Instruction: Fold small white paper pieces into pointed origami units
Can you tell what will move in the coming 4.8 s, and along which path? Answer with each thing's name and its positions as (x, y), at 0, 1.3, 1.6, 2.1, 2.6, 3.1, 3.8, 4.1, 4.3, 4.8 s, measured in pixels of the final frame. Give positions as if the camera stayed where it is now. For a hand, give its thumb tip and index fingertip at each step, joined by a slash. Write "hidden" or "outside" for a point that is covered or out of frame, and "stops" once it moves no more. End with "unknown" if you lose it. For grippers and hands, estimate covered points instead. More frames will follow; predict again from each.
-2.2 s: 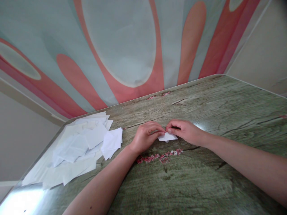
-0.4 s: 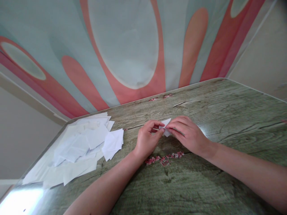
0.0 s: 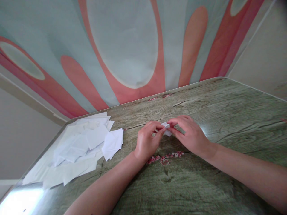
right hand: (170, 128)/(168, 125) (169, 128)/(168, 123) (169, 128)/(168, 126) (168, 130)/(169, 128) (170, 127)/(169, 126) (169, 128)/(168, 130) (171, 130)/(168, 130) (170, 131)/(168, 129) (171, 131)/(168, 131) (171, 130)/(171, 130)

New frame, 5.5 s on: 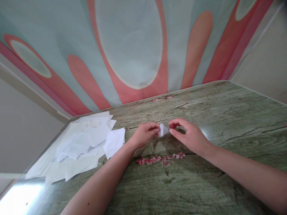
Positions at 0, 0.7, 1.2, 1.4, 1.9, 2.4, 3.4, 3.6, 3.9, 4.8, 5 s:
small white folded origami paper: (163, 130) (166, 135) (165, 135) (162, 135) (165, 134) (168, 133) (169, 137) (170, 137) (169, 137) (168, 140) (168, 140)
left hand: (161, 131)/(164, 132) (163, 134)/(167, 135) (161, 135)/(167, 131) (153, 132)/(160, 129) (162, 134)/(163, 125) (166, 138)/(166, 124) (168, 135)/(168, 134) (170, 137)/(169, 137) stops
right hand: (172, 130)/(169, 126) (171, 133)/(167, 132) (168, 140)/(163, 137) (169, 140)/(163, 136) (171, 134)/(165, 134) (172, 133)/(167, 127) (171, 133)/(167, 129) (171, 132)/(168, 131) (171, 133)/(169, 133) (172, 135)/(168, 136) (172, 134)/(168, 135)

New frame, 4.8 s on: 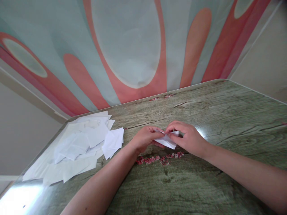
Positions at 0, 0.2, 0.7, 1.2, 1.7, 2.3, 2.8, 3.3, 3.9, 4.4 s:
small white folded origami paper: (167, 140) (167, 140) (170, 138) (172, 139) (172, 140) (171, 139) (172, 140) (170, 143) (172, 146) (168, 145)
left hand: (167, 136)/(166, 137) (167, 136)/(168, 136) (169, 134)/(170, 140) (169, 131)/(167, 140) (166, 131)/(166, 138) (165, 130)/(168, 137) (166, 130)/(168, 137) (165, 130)/(162, 133) (166, 133)/(164, 134) (166, 132)/(164, 135)
right hand: (171, 134)/(167, 135) (171, 134)/(167, 135) (169, 132)/(168, 132) (170, 131)/(168, 131) (171, 131)/(166, 131) (171, 132)/(163, 130) (171, 133)/(162, 131) (169, 128)/(167, 130) (166, 131)/(167, 134) (166, 134)/(166, 135)

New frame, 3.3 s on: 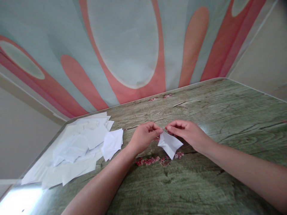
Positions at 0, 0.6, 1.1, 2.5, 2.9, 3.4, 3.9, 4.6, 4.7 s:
left hand: (164, 130)/(161, 133) (165, 133)/(163, 135) (165, 133)/(163, 135) (164, 134)/(164, 137) (165, 136)/(166, 139) (167, 133)/(168, 137) (165, 135)/(169, 140) (166, 135)/(168, 139) (165, 133)/(168, 137)
right hand: (168, 128)/(167, 131) (166, 132)/(167, 134) (165, 135)/(166, 135) (169, 131)/(168, 134) stops

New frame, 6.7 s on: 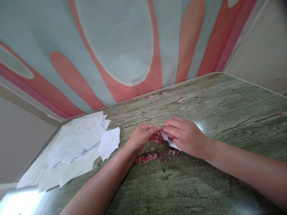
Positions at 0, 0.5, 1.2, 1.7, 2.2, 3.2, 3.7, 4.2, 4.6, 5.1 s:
small white folded origami paper: (169, 139) (167, 136) (167, 137) (169, 137) (168, 136) (167, 134) (168, 138) (166, 133) (165, 130) (168, 135)
left hand: (162, 129)/(164, 135) (159, 126)/(162, 131) (161, 129)/(162, 128) (164, 131)/(162, 134) (162, 130)/(163, 134) (159, 127)/(159, 131) (158, 127)/(159, 129) (155, 125)/(156, 126) (154, 123)/(155, 125) (162, 130)/(160, 133)
right hand: (168, 133)/(164, 135) (167, 130)/(164, 131) (168, 128)/(164, 129) (166, 129)/(164, 130) (166, 130)/(163, 132) (167, 129)/(162, 126) (165, 131)/(161, 131) (163, 132)/(163, 128) (165, 130)/(162, 125) (167, 130)/(162, 129)

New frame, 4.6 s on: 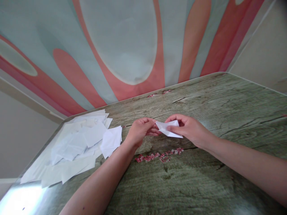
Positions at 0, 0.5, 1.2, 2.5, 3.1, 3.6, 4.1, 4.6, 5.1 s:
small white folded origami paper: (168, 129) (171, 134) (169, 131) (169, 120) (167, 118) (163, 120) (161, 128) (167, 129) (170, 132)
left hand: (157, 122)/(157, 124) (165, 129)/(163, 132) (166, 127)/(165, 131) (168, 127)/(167, 129) (164, 124)/(165, 129) (168, 127)/(166, 126) (166, 132)/(164, 121) (167, 134)/(168, 135) (172, 138)/(170, 139)
right hand: (168, 129)/(165, 124) (170, 129)/(165, 129) (172, 129)/(167, 126) (170, 124)/(171, 127) (171, 124)/(169, 118) (169, 126)/(167, 125) (169, 129)/(170, 128) (177, 133)/(175, 133) (178, 138)/(179, 139)

